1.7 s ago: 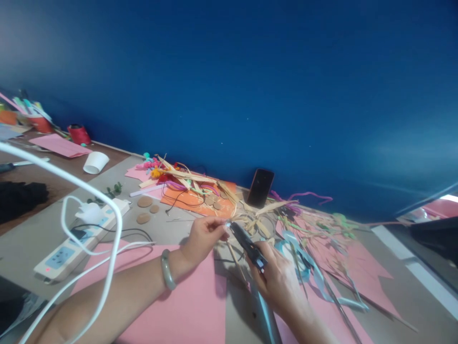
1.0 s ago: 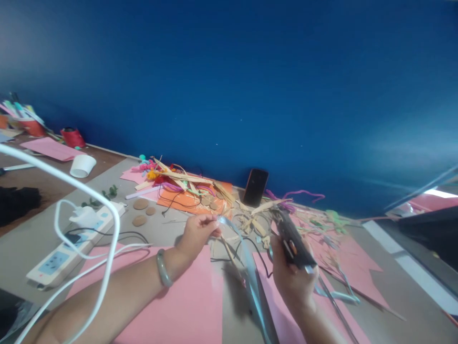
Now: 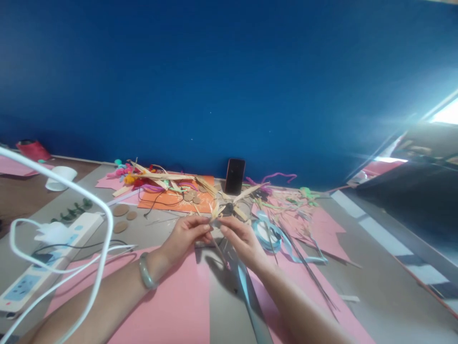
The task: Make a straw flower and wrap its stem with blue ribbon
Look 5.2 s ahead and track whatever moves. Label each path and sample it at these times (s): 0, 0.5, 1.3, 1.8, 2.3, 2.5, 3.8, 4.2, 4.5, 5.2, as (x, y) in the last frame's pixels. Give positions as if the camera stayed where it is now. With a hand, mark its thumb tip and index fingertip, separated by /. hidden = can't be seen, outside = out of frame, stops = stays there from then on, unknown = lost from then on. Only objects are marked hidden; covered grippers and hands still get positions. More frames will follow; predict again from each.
light blue ribbon strip: (244, 282) (239, 284) (239, 293) (239, 293) (239, 290) (239, 290) (233, 294) stops
left hand: (212, 226)/(211, 224) (213, 226)/(214, 226) (207, 231)/(213, 227) (211, 236)/(214, 234) (214, 232)/(212, 227) (211, 224)/(211, 229) (211, 230)/(208, 232) (211, 228)/(212, 228) (204, 217)/(202, 232) (215, 231)/(210, 236)
right hand: (223, 224)/(215, 222) (217, 225)/(213, 226) (214, 229)/(212, 228) (217, 225)/(218, 237) (219, 225)/(219, 235) (218, 225)/(217, 233) (213, 229)/(213, 235) (220, 222)/(219, 229) (218, 225)/(218, 232) (213, 229)/(216, 236)

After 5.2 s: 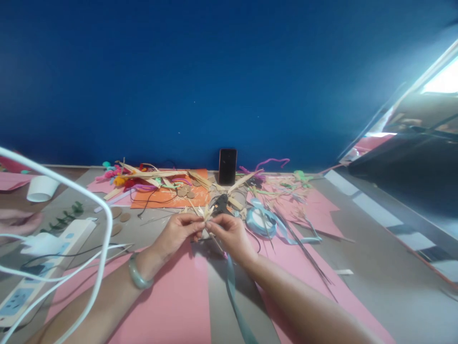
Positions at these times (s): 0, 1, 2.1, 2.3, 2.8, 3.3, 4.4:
straw flower: (205, 216) (202, 217) (243, 304) (242, 300) (235, 297) (236, 294) (240, 295)
light blue ribbon strip: (231, 282) (223, 274) (244, 291) (229, 310) (225, 306) (226, 304) (239, 303)
left hand: (208, 224)/(204, 229) (206, 221)/(202, 223) (232, 299)/(232, 293) (229, 293)/(230, 289) (225, 287)/(219, 292) (224, 283)/(221, 285) (224, 285)/(224, 284)
right hand: (206, 222)/(210, 229) (206, 225)/(205, 230) (209, 216)/(209, 219) (184, 225)/(182, 228) (152, 216)/(155, 218) (171, 216)/(171, 220) (170, 211)/(172, 213)

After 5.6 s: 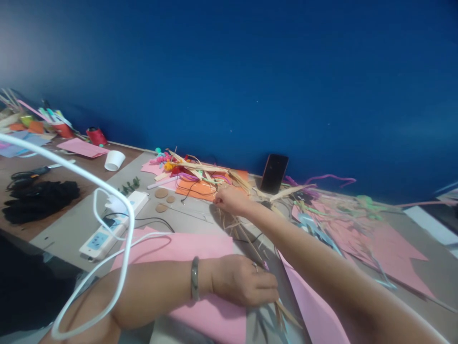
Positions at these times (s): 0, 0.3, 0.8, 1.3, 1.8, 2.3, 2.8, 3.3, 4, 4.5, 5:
right hand: (219, 204)/(217, 205) (223, 208)/(221, 211) (219, 204)/(218, 207) (211, 207)/(210, 204) (208, 201)/(212, 202) (209, 202)/(207, 194) (213, 188)/(216, 190) (217, 178)/(223, 180) (216, 170)/(215, 174) (215, 164)/(212, 167) (205, 175)/(209, 178)

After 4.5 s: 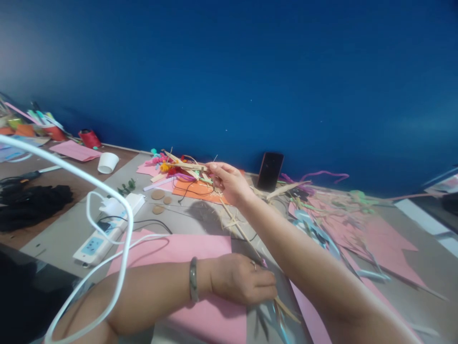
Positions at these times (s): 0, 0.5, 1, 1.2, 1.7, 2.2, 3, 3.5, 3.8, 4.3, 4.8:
straw flower: (284, 309) (284, 308) (278, 273) (242, 208) (240, 208) (246, 218) (247, 216) (247, 217) stops
light blue ribbon strip: (280, 325) (281, 326) (281, 312) (258, 271) (255, 273) (272, 296) (275, 290) (275, 295) (275, 295) (273, 295) (272, 299)
left hand: (267, 290)/(262, 289) (265, 288)/(262, 291) (272, 269)/(268, 270) (253, 218)/(243, 222) (246, 211)/(234, 214) (255, 225)/(242, 228) (251, 220)/(241, 227) (252, 227)/(244, 230) (252, 225)/(243, 226) (253, 229)/(245, 229) (254, 229)/(241, 230)
right hand: (210, 164)/(208, 167) (200, 175)/(205, 178) (210, 194)/(207, 188) (241, 191)/(241, 180) (248, 223)/(259, 218) (254, 228)/(257, 232) (257, 229)/(260, 227) (256, 228)/(258, 232) (256, 226)/(253, 232) (256, 229)/(257, 235) (253, 235)/(249, 237)

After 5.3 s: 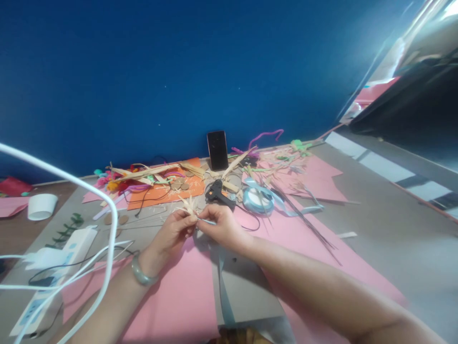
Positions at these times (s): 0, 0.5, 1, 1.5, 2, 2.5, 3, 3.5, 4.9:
light blue ribbon strip: (222, 270) (223, 267) (222, 267) (221, 269) (241, 279) (242, 279) (243, 278) (243, 278) (236, 280)

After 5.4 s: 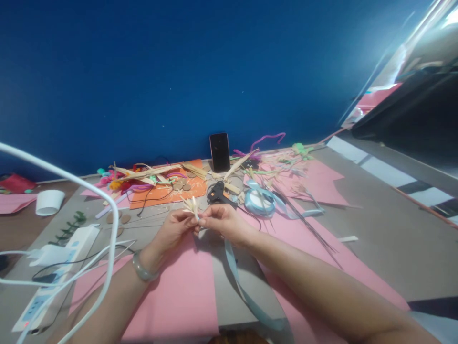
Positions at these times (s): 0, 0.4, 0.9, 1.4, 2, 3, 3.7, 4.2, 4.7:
light blue ribbon strip: (237, 281) (234, 281) (234, 281) (230, 278) (233, 281) (228, 277) (224, 274) stops

